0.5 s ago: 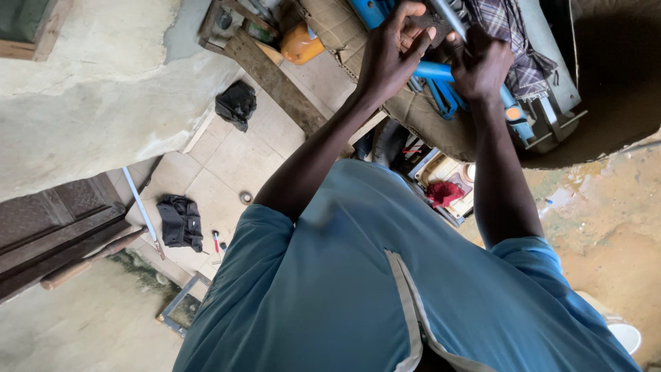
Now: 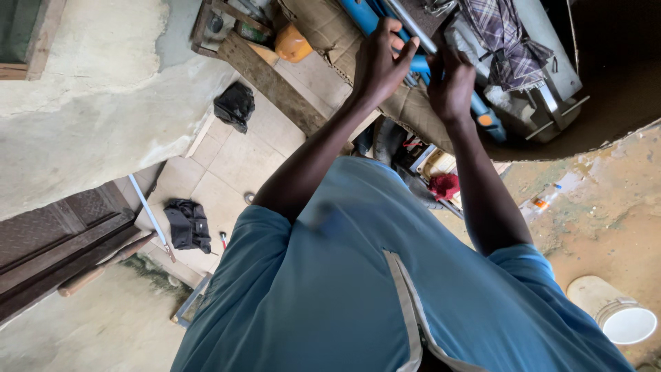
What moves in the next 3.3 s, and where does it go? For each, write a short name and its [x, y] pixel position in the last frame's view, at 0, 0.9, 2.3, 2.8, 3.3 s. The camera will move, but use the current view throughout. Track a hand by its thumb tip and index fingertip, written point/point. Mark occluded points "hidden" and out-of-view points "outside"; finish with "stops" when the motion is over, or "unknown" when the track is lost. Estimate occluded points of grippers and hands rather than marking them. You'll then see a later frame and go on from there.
blue metal frame with chrome tube: [434, 54] [412, 48] [419, 61] stops
left hand: [418, 39]/[400, 25] [405, 50]/[387, 33] [387, 61]/[371, 44] [359, 68]/[349, 57] [350, 77]/[341, 67]
right hand: [433, 53]/[434, 55] [411, 57]/[411, 34] [403, 53]/[402, 21] [378, 64]/[378, 55] [362, 85]/[361, 76]

